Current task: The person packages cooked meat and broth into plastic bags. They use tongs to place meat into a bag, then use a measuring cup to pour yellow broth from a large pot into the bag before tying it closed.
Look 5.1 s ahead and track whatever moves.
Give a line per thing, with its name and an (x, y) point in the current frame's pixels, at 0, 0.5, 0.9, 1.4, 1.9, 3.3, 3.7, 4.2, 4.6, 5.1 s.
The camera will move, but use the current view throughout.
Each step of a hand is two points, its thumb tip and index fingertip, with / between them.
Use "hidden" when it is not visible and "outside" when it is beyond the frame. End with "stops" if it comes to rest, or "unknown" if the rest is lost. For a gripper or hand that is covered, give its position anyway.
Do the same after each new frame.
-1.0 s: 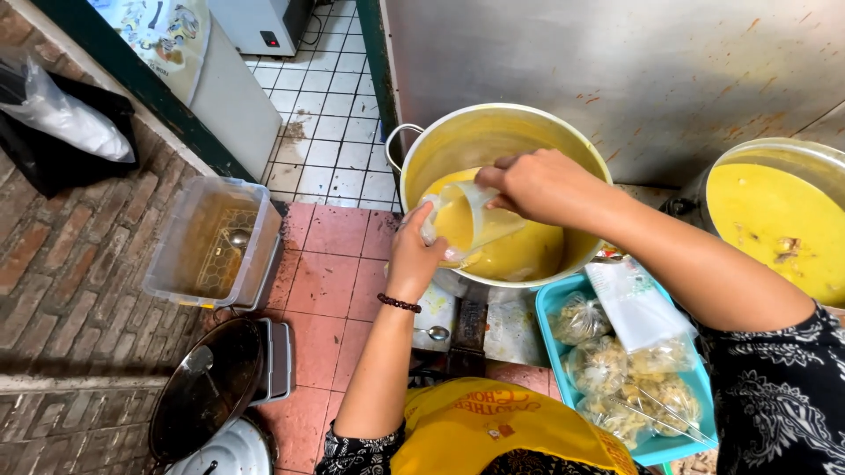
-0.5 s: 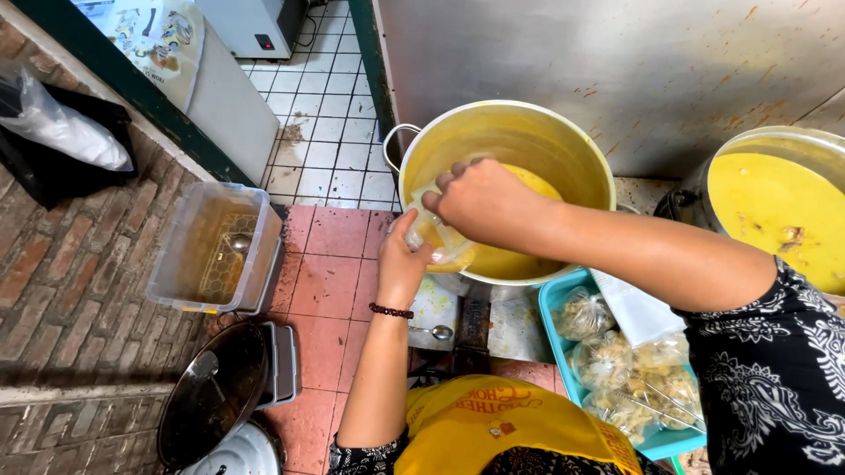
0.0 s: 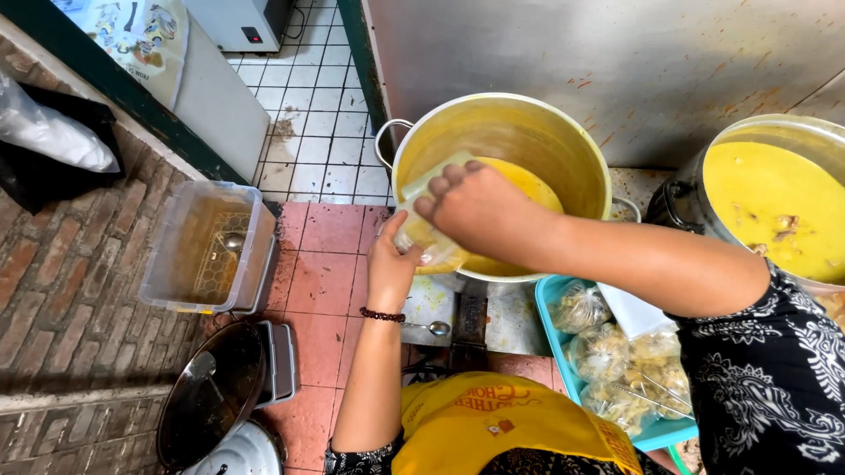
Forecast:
clear plastic measuring cup: (429, 195) (534, 216) (528, 220) (484, 190) (450, 198) (525, 208) stops
clear plastic bag of broth: (432, 247) (435, 234) (435, 233) (433, 238) (429, 242) (434, 241) (435, 240) (444, 237) (443, 241) (444, 223)
left hand: (420, 246)/(407, 212) (420, 251)/(409, 215) (420, 250)/(408, 215) (419, 250)/(406, 218) (417, 251)/(405, 218) (416, 260)/(408, 222) (412, 258)/(409, 228) (399, 222)/(407, 218) (397, 216)/(402, 212) (395, 205)/(386, 183)
right hand: (451, 214)/(442, 203) (530, 198)/(529, 199) (537, 205)/(530, 194) (514, 179)/(503, 159) (477, 194)/(469, 170) (550, 263)/(577, 262) (469, 230)/(469, 231) (505, 210)/(503, 200) (488, 217)/(484, 220) (489, 208)/(481, 195)

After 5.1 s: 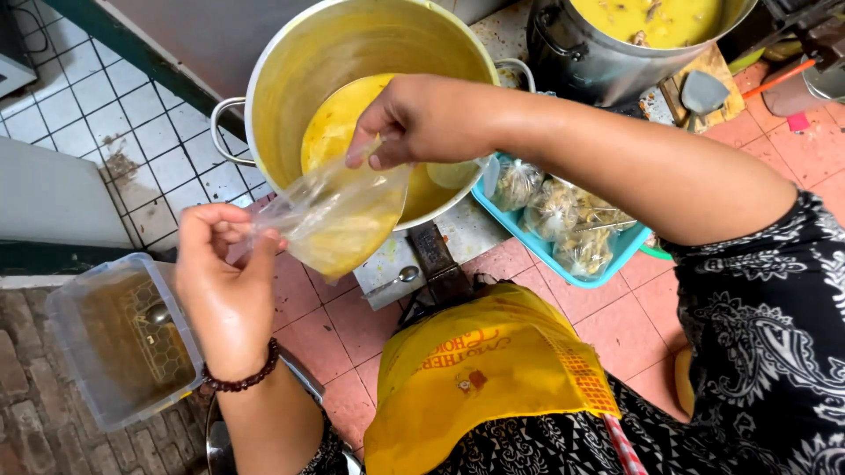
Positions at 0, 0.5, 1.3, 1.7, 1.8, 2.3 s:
clear plastic bag of broth: (339, 218) (328, 206) (369, 219) (510, 188) (539, 178) (591, 184)
left hand: (273, 231)/(243, 216) (251, 211)/(245, 194) (268, 124)/(217, 100) (489, 130)/(473, 58) (527, 112)/(534, 82) (625, 103)/(617, 118)
right hand: (376, 173)/(359, 161) (371, 118)/(352, 116) (300, 192)/(253, 82) (401, 66)/(460, 37) (448, 40)/(508, 20) (685, 91)/(650, 19)

